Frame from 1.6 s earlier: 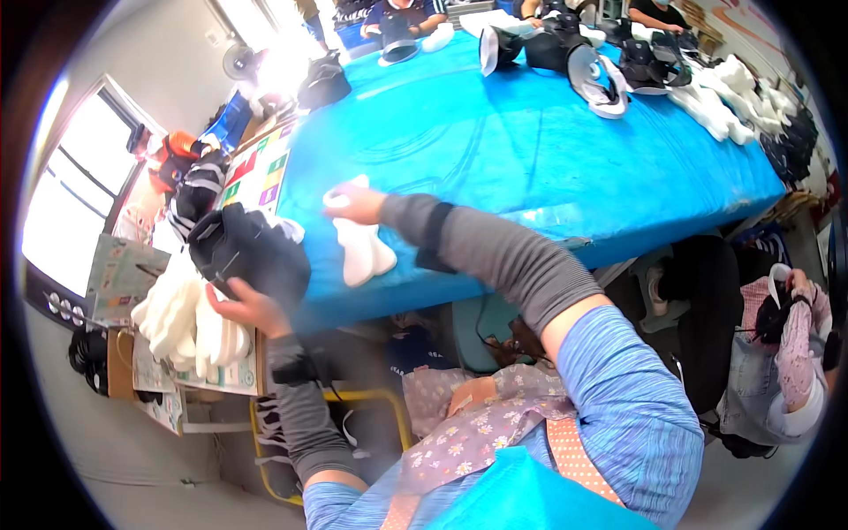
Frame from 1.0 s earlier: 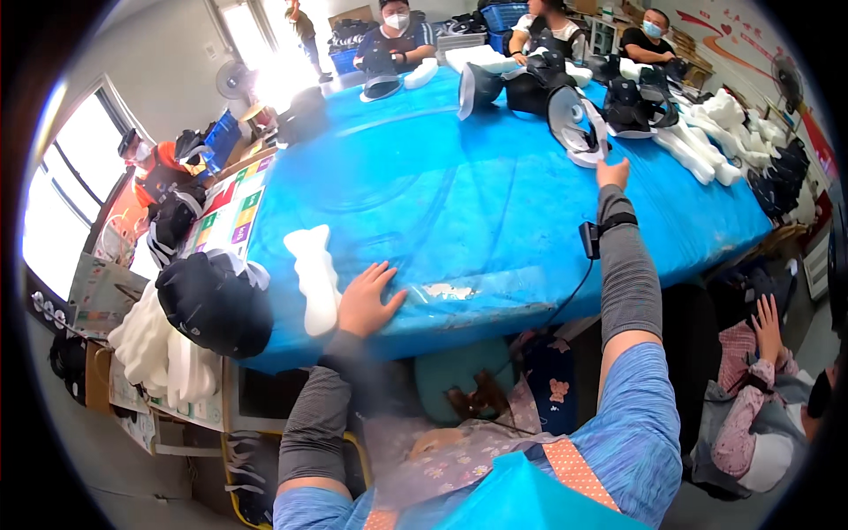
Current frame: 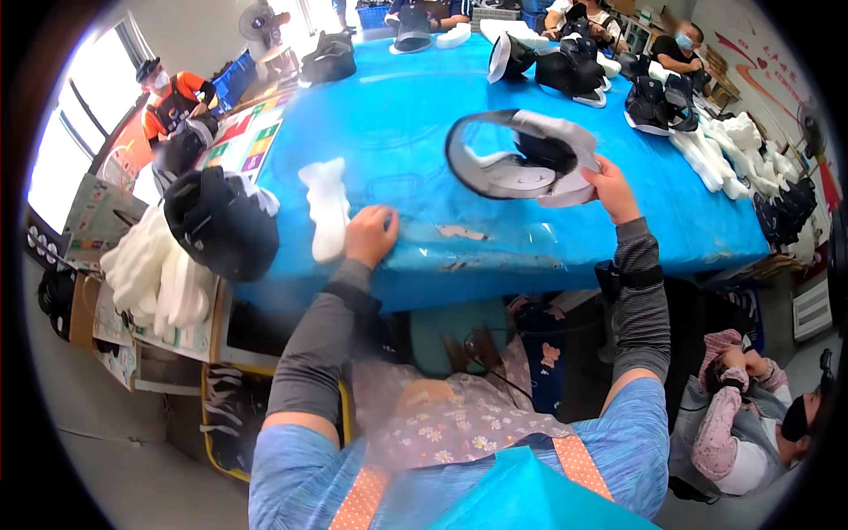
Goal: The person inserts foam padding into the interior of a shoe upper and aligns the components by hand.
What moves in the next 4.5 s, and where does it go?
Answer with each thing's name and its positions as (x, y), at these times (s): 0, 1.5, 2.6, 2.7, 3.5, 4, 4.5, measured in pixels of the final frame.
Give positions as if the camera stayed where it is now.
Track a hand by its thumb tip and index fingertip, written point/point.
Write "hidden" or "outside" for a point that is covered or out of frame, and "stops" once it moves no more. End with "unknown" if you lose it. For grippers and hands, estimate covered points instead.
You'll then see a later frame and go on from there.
black shoe upper with grey lining: (522, 158) (467, 237) stops
wide white foam pad: (326, 204) (387, 226) (435, 285) (438, 279) (428, 305) (430, 305) (458, 291)
left hand: (393, 215)/(391, 214) (428, 308)/(430, 298) (329, 312)/(331, 250) (366, 335)/(354, 264) unknown
right hand: (584, 167)/(576, 157) (433, 301)/(441, 265) (511, 282)/(509, 252) (475, 307)/(480, 258) (425, 361)/(435, 287) (445, 351)/(436, 283) (456, 324)/(462, 280)

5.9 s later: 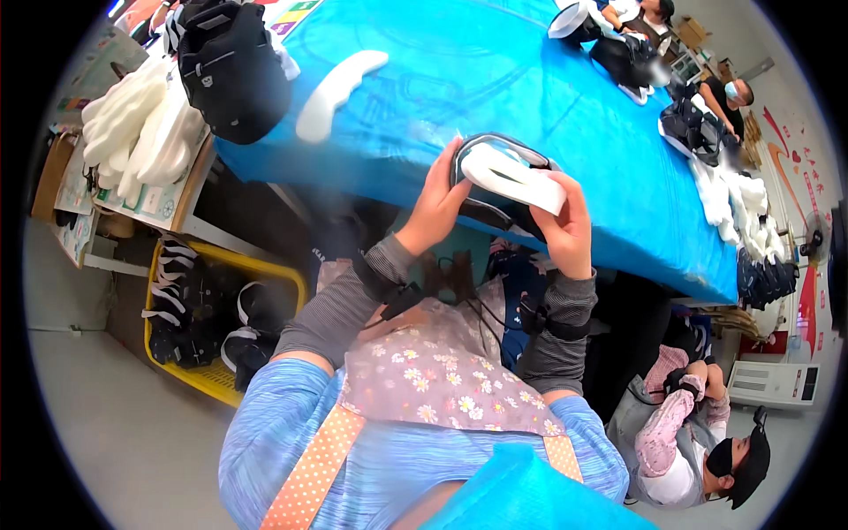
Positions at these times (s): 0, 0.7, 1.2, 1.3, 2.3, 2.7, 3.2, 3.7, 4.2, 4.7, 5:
black shoe upper with grey lining: (504, 196) (508, 189) (511, 185) (512, 185) (500, 184) (497, 183) (497, 180) (526, 178) (537, 187) stops
wide white foam pad: (510, 176) (501, 180) (497, 174) (496, 174) (513, 173) (506, 171) (494, 166) (488, 158) (484, 156) (493, 153) (495, 151)
left hand: (467, 180)/(456, 141) (467, 192)/(462, 146) (467, 193)/(460, 145) (466, 191)/(460, 145) (470, 182)/(468, 139) (481, 187)/(465, 136) (482, 156)/(478, 127) (478, 135)/(463, 127) (476, 140)/(491, 124) (500, 144)/(524, 132) (501, 135)/(515, 125)
right hand: (536, 203)/(548, 172) (523, 206)/(534, 183) (517, 196)/(528, 173) (518, 195)/(529, 173) (533, 195)/(548, 170) (524, 193)/(537, 169) (507, 187)/(516, 160) (500, 182)/(516, 156) (498, 180)/(509, 165) (500, 167)/(504, 152) (498, 163)/(508, 150)

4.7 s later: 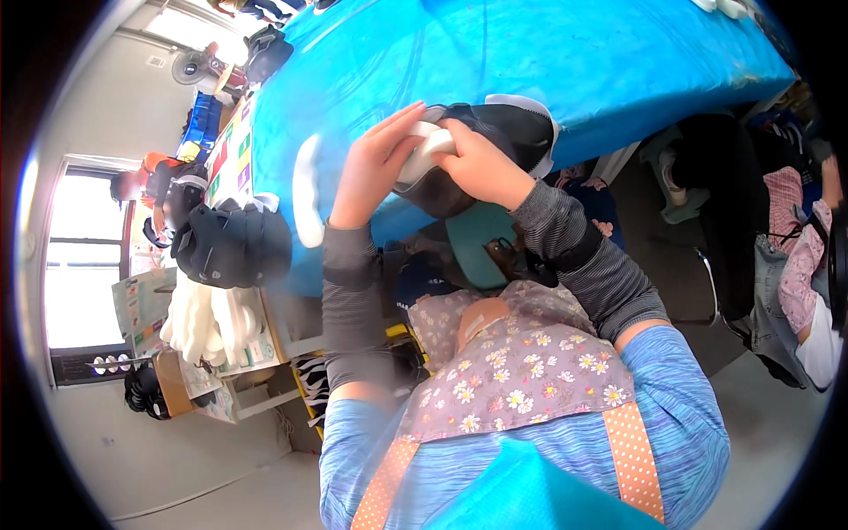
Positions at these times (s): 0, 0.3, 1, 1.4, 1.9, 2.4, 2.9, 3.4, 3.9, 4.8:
black shoe upper with grey lining: (480, 148) (480, 146) (480, 149) (470, 158) (462, 164) (469, 165) stops
wide white foam pad: (423, 150) (425, 145) (429, 138) (419, 136) (410, 140) (414, 137) stops
left hand: (417, 140)/(424, 111) (414, 130)/(417, 111) (430, 120)/(422, 107) (425, 126)/(424, 85) (401, 185)/(402, 163) (401, 189)/(404, 163) (422, 191)/(410, 158) (426, 164)/(414, 148) (435, 196)/(431, 179) (434, 192)/(433, 138)
right hand: (441, 154)/(437, 134) (436, 152)/(441, 129) (436, 154)/(439, 142) (439, 140)/(436, 137) (438, 149)/(433, 140) (451, 152)/(434, 152) (449, 139)/(439, 130) (451, 143)/(439, 137) (459, 139)/(439, 135) (448, 156)/(447, 149)

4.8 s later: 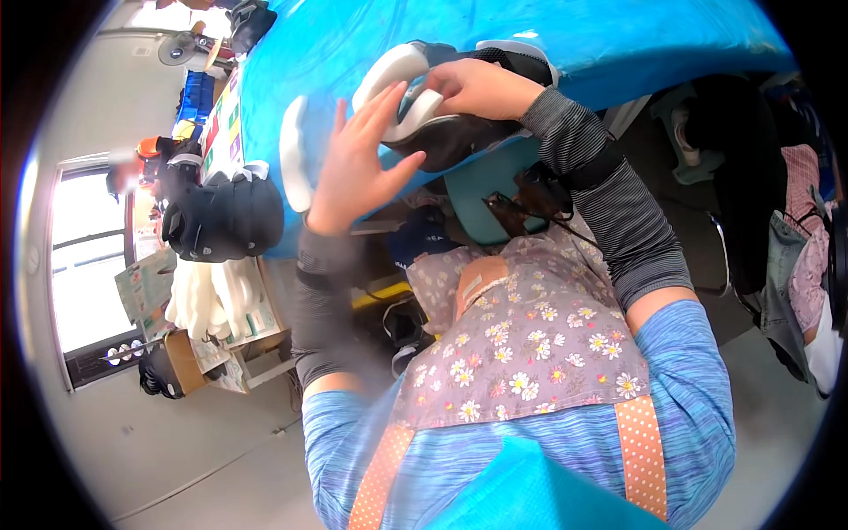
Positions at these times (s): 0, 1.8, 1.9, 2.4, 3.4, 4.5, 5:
black shoe upper with grey lining: (461, 113) (467, 108) (468, 110) (464, 109) (473, 100) (438, 101) (322, 139)
wide white foam pad: (400, 90) (396, 84) (394, 83) (396, 87) (395, 97) (361, 142) (245, 121)
left hand: (417, 147)/(411, 90) (451, 126)/(446, 104) (447, 132)/(445, 113) (446, 129)/(432, 108) (442, 162)/(440, 128) (411, 179)/(407, 165) (410, 121)/(347, 104)
right hand: (433, 108)/(432, 100) (444, 115)/(438, 107) (444, 117)/(433, 106) (440, 109)/(426, 103) (532, 60)/(541, 37) (502, 55)/(490, 52) (420, 110)/(417, 108)

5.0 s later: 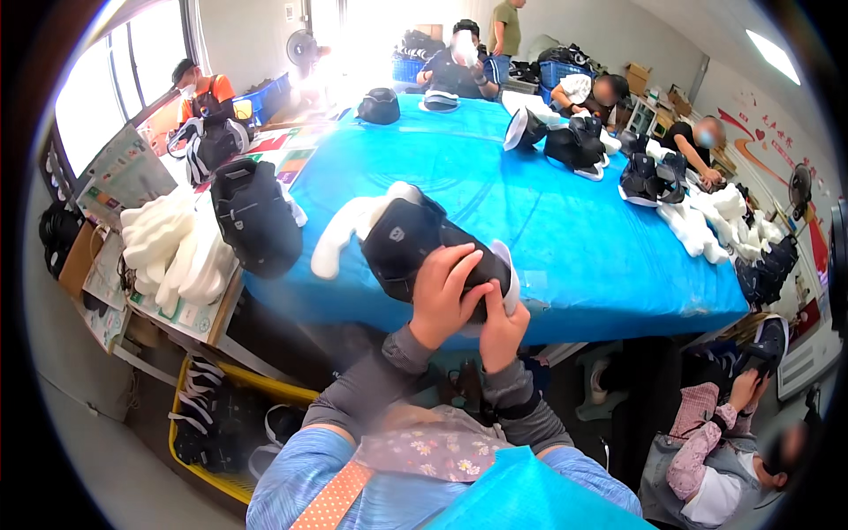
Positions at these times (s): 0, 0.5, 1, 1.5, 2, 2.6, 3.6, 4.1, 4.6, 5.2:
black shoe upper with grey lining: (431, 252) (462, 262) (440, 297) (483, 324) (552, 285) (552, 318) (552, 274) (539, 308) (486, 304) (481, 272)
wide white foam pad: (401, 195) (426, 209) (429, 288) (432, 371) (517, 285) (557, 282) (549, 233) (537, 255) hidden hidden
left hand: (486, 282)/(476, 251) (436, 284)/(446, 261) (331, 226)/(328, 225) (363, 242)/(389, 270) (383, 217)/(402, 235) (481, 323)/(486, 310) (495, 321)/(493, 290) (512, 317)/(509, 308) (518, 278)/(509, 266) (506, 297)/(509, 255)
right hand: (494, 281)/(485, 278) (497, 304)/(497, 308) (517, 343)/(519, 335) (581, 371)/(587, 341) (640, 337)/(637, 312) (634, 336)/(615, 306) (627, 332)/(614, 312) (615, 328)/(596, 315) (591, 313)/(591, 320) (532, 257)/(532, 275)

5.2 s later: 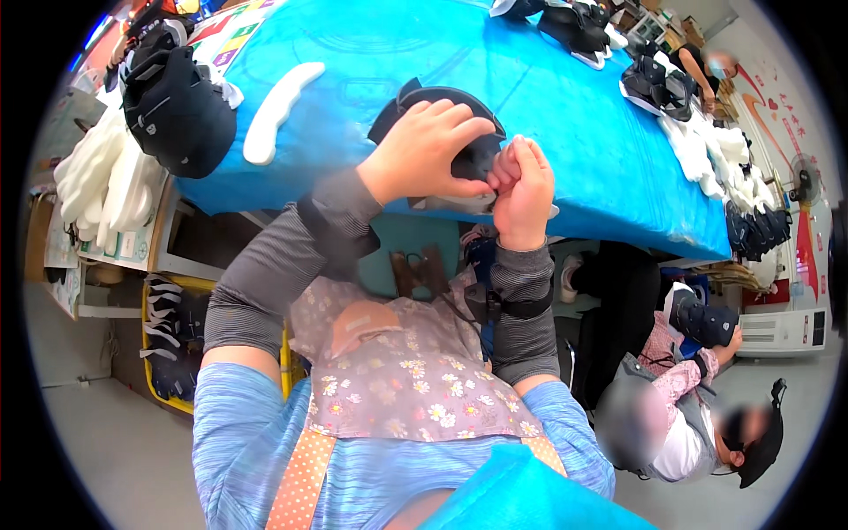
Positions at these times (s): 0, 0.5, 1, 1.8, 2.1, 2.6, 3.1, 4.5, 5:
black shoe upper with grey lining: (450, 148) (451, 146) (453, 149) (436, 166) (474, 178) (435, 168) (489, 309) (456, 366) (414, 325)
left hand: (482, 184)/(489, 130) (488, 176)/(499, 133) (481, 134)/(463, 83) (404, 44)/(392, 42) (366, 86)/(388, 85) (348, 80)/(351, 80) (443, 375)/(419, 266) (408, 421)/(423, 389) (387, 376)/(400, 361)
right hand: (520, 136)/(518, 159) (520, 132)/(515, 150) (554, 126)/(555, 126) (556, 242)/(544, 212) (590, 238)/(589, 213) (562, 282)/(559, 256) (520, 284)/(510, 256) (475, 369)/(465, 366) (441, 342)/(436, 324)

